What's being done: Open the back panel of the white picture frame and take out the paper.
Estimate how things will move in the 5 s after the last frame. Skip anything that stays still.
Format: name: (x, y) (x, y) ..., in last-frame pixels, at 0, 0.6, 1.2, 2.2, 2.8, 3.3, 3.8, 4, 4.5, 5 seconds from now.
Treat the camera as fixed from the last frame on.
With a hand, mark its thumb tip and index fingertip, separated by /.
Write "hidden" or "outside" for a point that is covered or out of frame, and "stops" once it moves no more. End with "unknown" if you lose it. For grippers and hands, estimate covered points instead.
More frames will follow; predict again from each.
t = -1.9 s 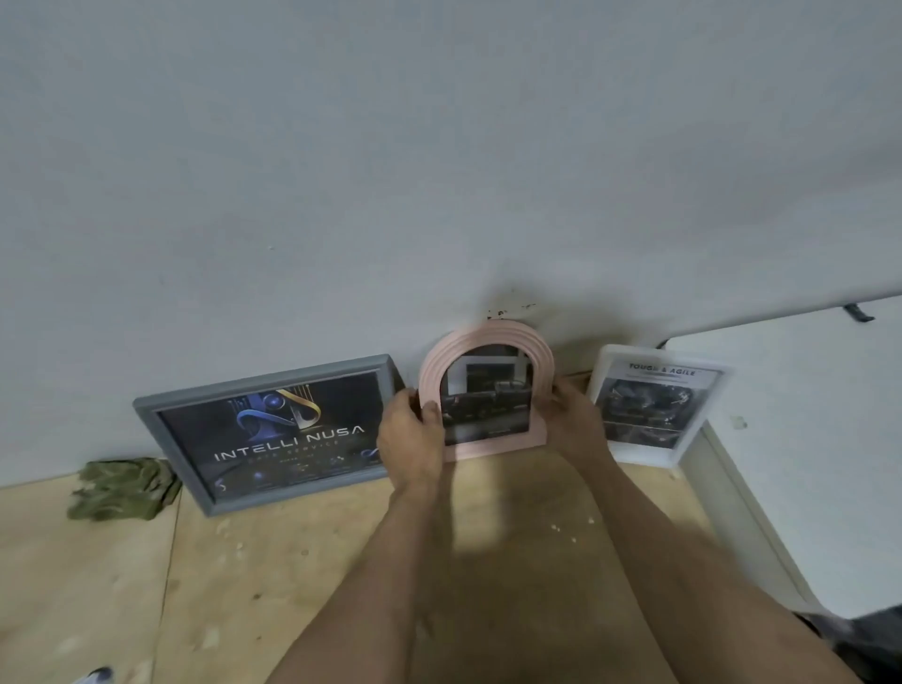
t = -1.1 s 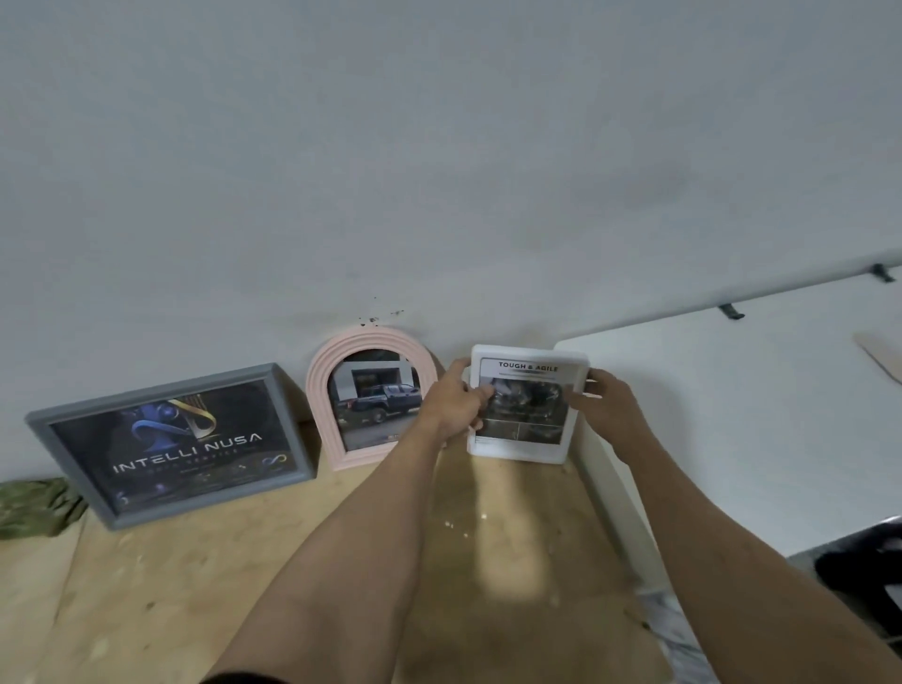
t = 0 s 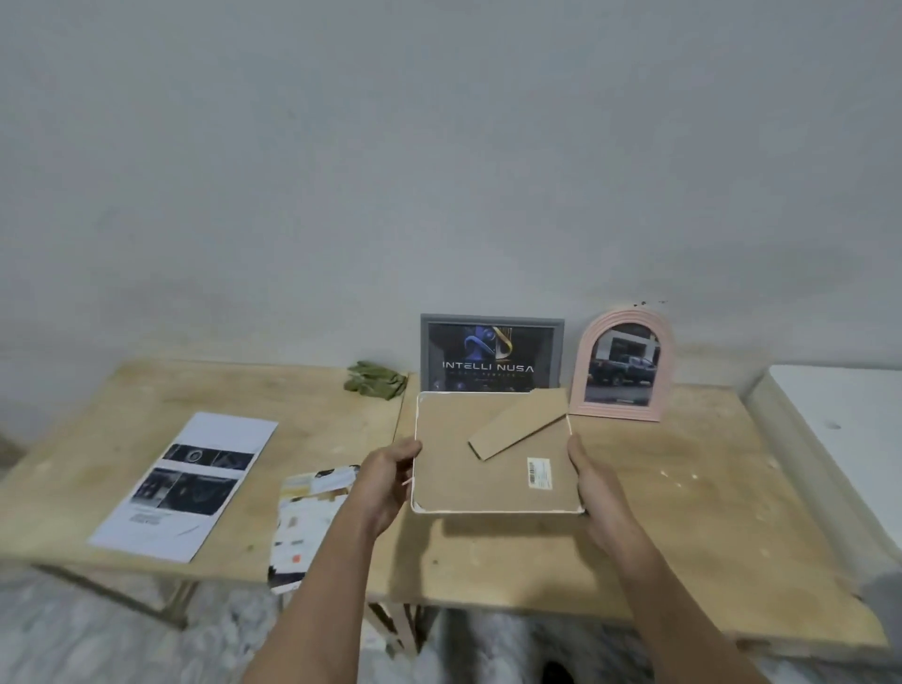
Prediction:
white picture frame: (496, 454) (474, 494) (470, 499) (481, 516) (506, 487) (522, 472) (528, 468) (518, 468) (484, 481) (472, 493)
brown cardboard back panel: (496, 454) (472, 495) (468, 499) (480, 516) (505, 485) (523, 470) (528, 467) (518, 468) (484, 482) (464, 494)
left hand: (416, 453)/(431, 452) (405, 469)/(426, 472) (404, 433)/(405, 452) (414, 456)/(411, 471) (448, 428)/(434, 433) (483, 420)/(462, 433) (493, 438)/(475, 456) (477, 436)/(458, 450) (441, 455)/(434, 462) (418, 470)/(410, 467)
right hand: (571, 438)/(548, 447) (554, 474)/(532, 486) (552, 475)/(528, 495) (553, 484)/(545, 492) (579, 471)/(559, 500) (596, 453)/(582, 475) (597, 450)/(584, 474) (587, 451)/(575, 476) (553, 469)/(539, 485) (543, 496)/(522, 517)

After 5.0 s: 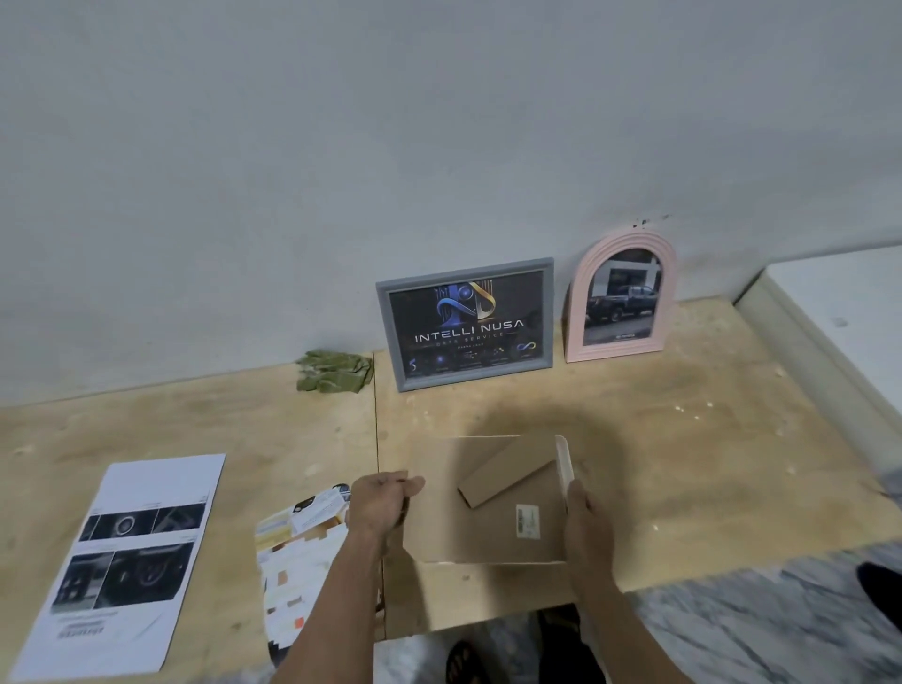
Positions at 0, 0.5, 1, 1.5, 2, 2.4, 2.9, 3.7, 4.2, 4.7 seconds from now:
white picture frame: (496, 499) (542, 490) (552, 495) (497, 512) stops
brown cardboard back panel: (485, 499) (466, 523) (460, 525) (489, 494) (661, 489) (690, 498) (683, 495) stops
dark car brochure cutout: hidden hidden (502, 525) (502, 525) (502, 525) (502, 525) (502, 525) (505, 513) (520, 512) (540, 453)
left hand: (424, 487)/(412, 482) (398, 511)/(407, 516) (398, 525)/(401, 530) (414, 497)/(419, 497) (573, 499)/(591, 503) (629, 493)/(629, 492) (480, 492)/(480, 500) (452, 527)/(445, 533) (454, 527)/(452, 532) (459, 504)/(471, 522)
right hand: (577, 483)/(556, 509) (559, 497)/(551, 526) (548, 511)/(547, 522) (568, 475)/(560, 486) (743, 490)/(733, 484) (774, 490)/(763, 483) (583, 484)/(576, 482) (530, 514)/(560, 487) (565, 490)/(574, 494) (562, 420)/(558, 432)

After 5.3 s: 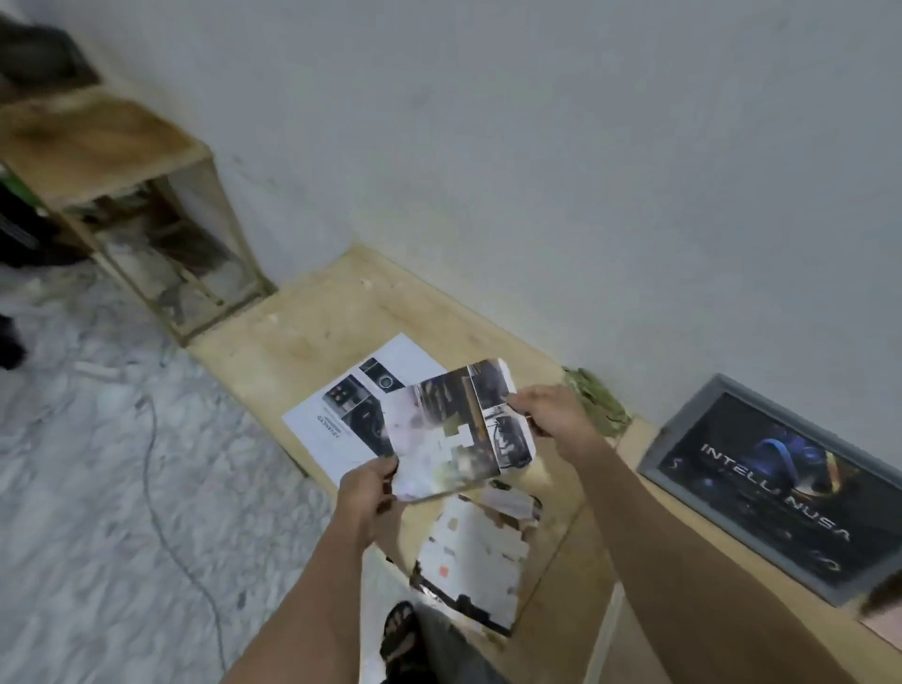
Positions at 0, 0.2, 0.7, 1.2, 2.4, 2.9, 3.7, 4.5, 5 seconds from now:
dark car brochure cutout: (457, 430) (393, 415) (367, 418) (361, 426) stops
photo with white patched back: (476, 556) (476, 556) (476, 556) (474, 544) outside outside outside outside outside
left hand: (395, 461)/(401, 465) (341, 453)/(341, 454) (311, 461)/(319, 459) (389, 552)/(385, 585) (604, 644)/(606, 642) (614, 632)/(614, 640) (657, 655)/(640, 611) outside outside
right hand: (505, 399)/(508, 405) (434, 378)/(441, 388) (419, 384)/(419, 383) (493, 477)/(502, 461) outside outside outside/(733, 671) outside outside

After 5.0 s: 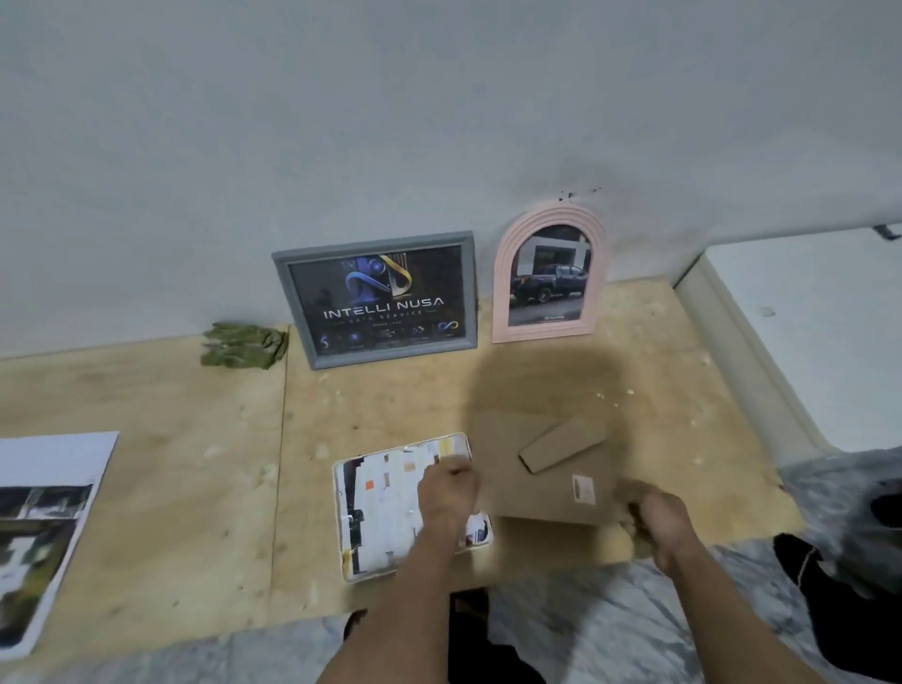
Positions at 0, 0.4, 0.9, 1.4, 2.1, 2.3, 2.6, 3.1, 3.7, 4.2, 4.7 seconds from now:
white picture frame: (406, 506) (406, 506) (406, 506) (425, 490) (426, 450) (425, 448) (445, 471) (436, 482) (323, 444) (97, 465) (84, 408)
brown cardboard back panel: (543, 468) (411, 501) (410, 506) (414, 496) (418, 458) (416, 456) (437, 482) (428, 497) (289, 478) hidden hidden
photo with white patched back: (402, 506) (402, 506) hidden hidden hidden hidden hidden hidden hidden (44, 499) (37, 419)
left hand: (464, 480)/(482, 472) (346, 545)/(350, 531) (344, 550)/(353, 530) (346, 530)/(349, 527) (372, 521)/(366, 496) (374, 529)/(362, 496) (376, 527)/(383, 503) (356, 464)/(363, 468) (200, 452)/(214, 457) outside outside
right hand: (627, 501)/(618, 502) (489, 499)/(485, 494) (486, 502)/(480, 499) (473, 484)/(471, 493) (470, 473)/(480, 448) (474, 476)/(480, 451) (486, 427)/(484, 430) (472, 443)/(472, 430) (331, 439)/(311, 419) (49, 556)/(27, 474) (76, 399)/(93, 435)

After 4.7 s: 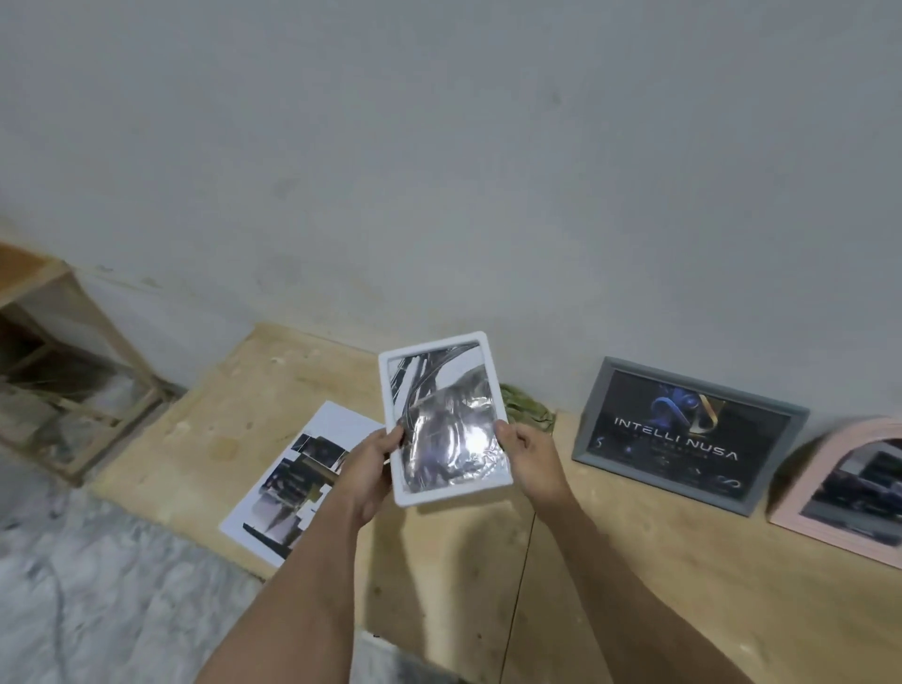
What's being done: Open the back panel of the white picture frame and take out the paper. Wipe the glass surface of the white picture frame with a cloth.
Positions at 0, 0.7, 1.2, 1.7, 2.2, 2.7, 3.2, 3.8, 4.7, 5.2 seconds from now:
white picture frame: (445, 419) (440, 380) (407, 390) (408, 432) (382, 405) (386, 391) (395, 402) (367, 409) (365, 383) (352, 395)
photo with white patched back: (445, 419) (439, 384) (407, 393) (410, 430) (386, 403) (392, 370) (399, 394) (370, 408) (369, 381) (356, 393)
green cloth: (527, 408) (507, 381) (417, 382) (431, 332) (323, 476) (311, 381) (376, 456) (395, 484) (341, 443) (407, 412)
left hand: (401, 433)/(412, 441) (407, 385)/(413, 391) (371, 381)/(380, 389) (364, 406)/(378, 416) (332, 397)/(343, 401) (332, 392)/(344, 361) (348, 383)/(357, 369) (318, 394)/(329, 382) (313, 371)/(322, 358) (303, 368)/(296, 341)
right hand: (500, 422)/(500, 454) (513, 386)/(504, 374) (445, 405)/(418, 384) (432, 366)/(431, 325) (356, 488)/(334, 481) (338, 428)/(339, 419) (415, 434)/(377, 421) (400, 476)/(373, 468) (330, 474)/(284, 455) (453, 425)/(407, 395)

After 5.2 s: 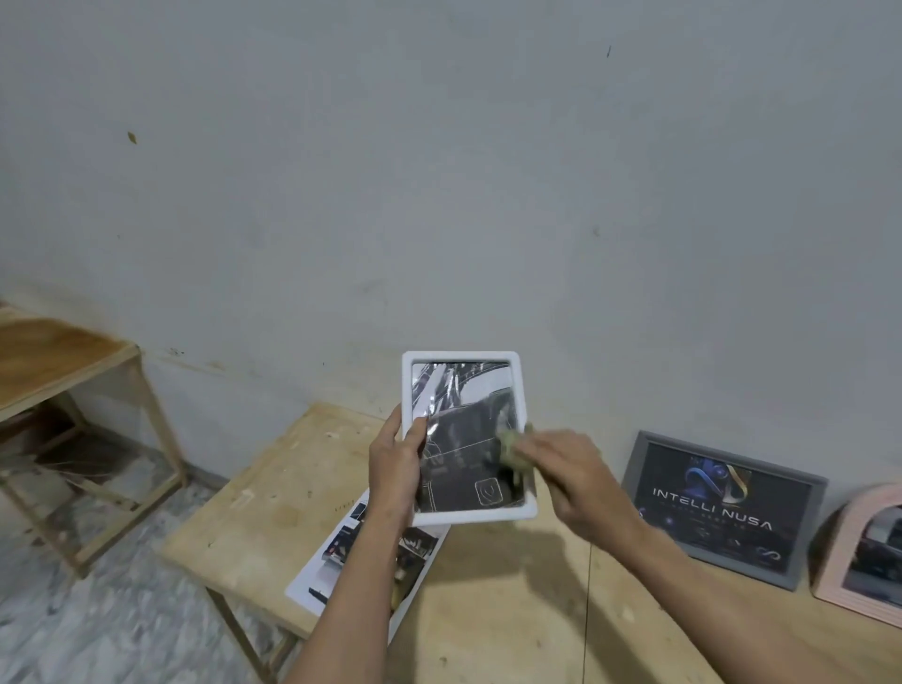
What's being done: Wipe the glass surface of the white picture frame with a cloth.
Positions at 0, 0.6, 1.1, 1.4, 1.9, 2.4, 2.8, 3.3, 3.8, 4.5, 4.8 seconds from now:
white picture frame: (467, 437) (457, 425) (450, 414) (433, 427) (437, 415) (454, 428) (473, 441) (467, 422) (479, 423) (487, 434) (459, 422)
photo with white patched back: (467, 437) (457, 425) (450, 410) (433, 427) (437, 415) (454, 428) (468, 442) (470, 380) (447, 438) (453, 452) (461, 411)
green cloth: (513, 450) (493, 460) (428, 447) (463, 484) (480, 435) (420, 496) (505, 407) (424, 415) (471, 402) (462, 380) (410, 412)
left hand: (424, 417)/(424, 395) (414, 409)/(408, 387) (389, 400)/(413, 414) (377, 400)/(381, 394) (378, 398)/(391, 390) (398, 412)/(416, 414) (414, 408)/(421, 396) (399, 390)/(428, 396) (417, 387)/(431, 392) (418, 400)/(434, 410) (398, 396)/(410, 395)
right hand: (547, 463)/(512, 436) (514, 474)/(491, 441) (414, 478)/(387, 459) (469, 491)/(449, 489) (491, 458)/(471, 442) (422, 508)/(404, 490) (516, 388)/(511, 368) (418, 422)/(408, 395) (485, 356)/(489, 326) (460, 388)/(485, 349) (424, 462)/(390, 418)

